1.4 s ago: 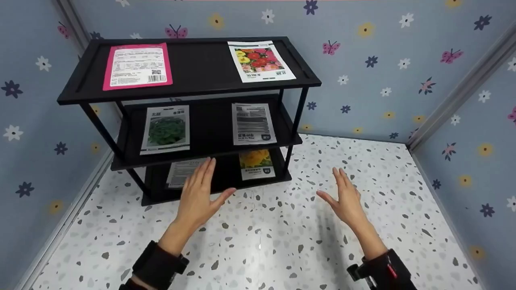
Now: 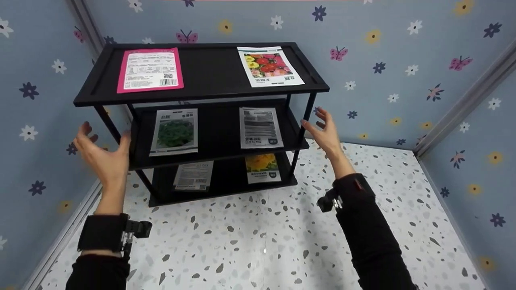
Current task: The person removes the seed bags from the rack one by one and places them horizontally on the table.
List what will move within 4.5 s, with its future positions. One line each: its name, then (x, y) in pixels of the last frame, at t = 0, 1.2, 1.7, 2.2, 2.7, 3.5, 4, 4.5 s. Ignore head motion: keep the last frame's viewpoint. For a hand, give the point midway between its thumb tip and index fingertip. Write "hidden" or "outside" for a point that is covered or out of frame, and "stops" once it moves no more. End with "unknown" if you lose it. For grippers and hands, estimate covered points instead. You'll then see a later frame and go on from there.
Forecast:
black three-tier rack: (218, 126) (219, 123) (217, 122) (209, 124) (196, 126) (181, 128) (174, 132) (174, 132)
left hand: (104, 122) (109, 125) (108, 125) (107, 125) (106, 126) (106, 126) (110, 136) (130, 158)
right hand: (305, 111) (299, 112) (299, 112) (299, 112) (298, 113) (300, 112) (300, 124) (269, 141)

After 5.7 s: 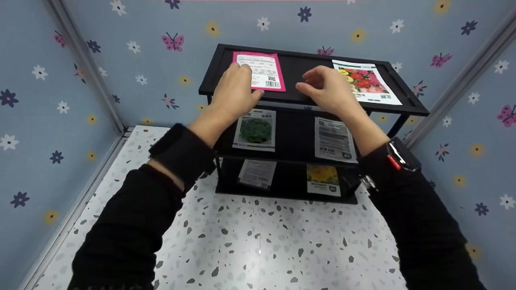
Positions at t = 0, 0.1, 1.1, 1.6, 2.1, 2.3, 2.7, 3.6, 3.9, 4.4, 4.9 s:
pink flower seed bag: (258, 71) (258, 71) (260, 71) (268, 71) (279, 69) (284, 73) (293, 92) (295, 160) (288, 177) (283, 194) (281, 202)
left hand: (251, 83) (249, 78) (244, 58) (241, 61) (253, 72) (258, 77) (266, 101) (265, 172) (261, 188) (258, 201) (256, 209)
right hand: (295, 79) (292, 73) (286, 63) (288, 66) (297, 73) (302, 79) (311, 106) (307, 179) (301, 193) (297, 209) (293, 216)

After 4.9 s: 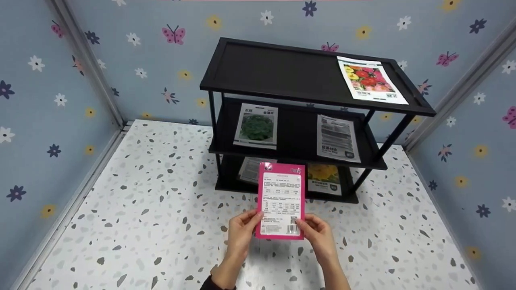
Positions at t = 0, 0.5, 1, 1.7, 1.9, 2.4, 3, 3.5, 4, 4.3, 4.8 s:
pink flower seed bag: (281, 201) (281, 191) (294, 195) (289, 205) (290, 203) (288, 210) (282, 213) (272, 215) (238, 212) (219, 213) (198, 216)
left hand: (256, 207) (263, 200) (277, 214) (284, 225) (287, 226) (261, 199) (256, 210) (245, 213) (212, 214) (192, 214) (170, 217)
right hand: (293, 215) (290, 200) (288, 204) (290, 215) (291, 213) (296, 213) (295, 213) (286, 213) (253, 212) (235, 212) (211, 214)

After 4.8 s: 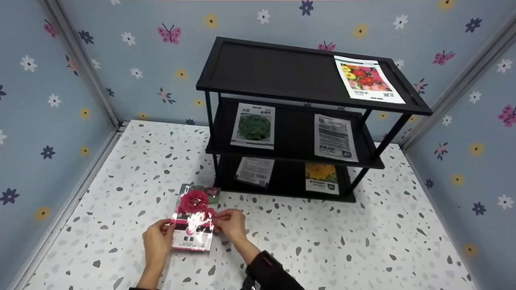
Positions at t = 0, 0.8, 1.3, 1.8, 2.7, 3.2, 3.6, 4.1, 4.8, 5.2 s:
pink flower seed bag: (195, 217) (183, 224) stops
left hand: (167, 218) (152, 228) (155, 225) (191, 211) (254, 196) (297, 157) (331, 119) (357, 86) (369, 80) (357, 71)
right hand: (209, 215) (196, 220) (198, 218) (224, 216) (291, 204) (323, 168) (358, 117) (391, 71) (386, 81) (384, 78)

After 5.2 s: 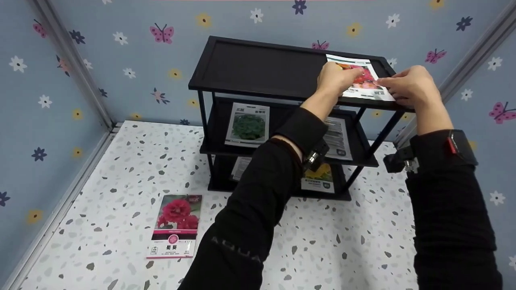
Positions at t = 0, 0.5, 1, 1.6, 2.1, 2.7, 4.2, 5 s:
white seed bag with multicolored flowers: (360, 77) (360, 78) (359, 76) (346, 71) (324, 93) (302, 144) (272, 200) (279, 216)
left hand: (350, 70) (343, 70) (331, 74) (316, 81) (293, 119) (270, 167) (245, 216) (249, 227)
right hand: (376, 77) (377, 78) (375, 79) (361, 81) (341, 110) (318, 160) (285, 211) (299, 190)

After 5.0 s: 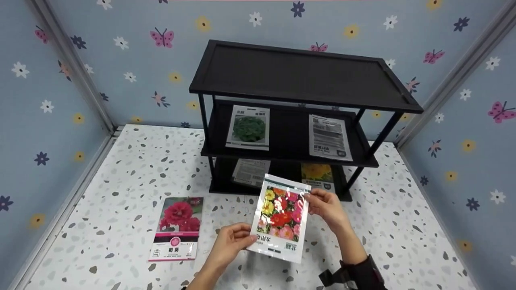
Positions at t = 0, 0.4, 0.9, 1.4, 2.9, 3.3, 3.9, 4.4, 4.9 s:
white seed bag with multicolored flowers: (281, 217) (279, 209) (275, 204) (272, 209) (276, 203) (274, 208) (278, 219) (277, 210) (272, 212)
left hand: (250, 229) (245, 213) (256, 217) (250, 217) (261, 213) (255, 214) (256, 215) (250, 218) (245, 221)
right hand: (300, 192) (303, 190) (302, 199) (296, 203) (301, 209) (297, 211) (295, 220) (289, 221) (286, 224)

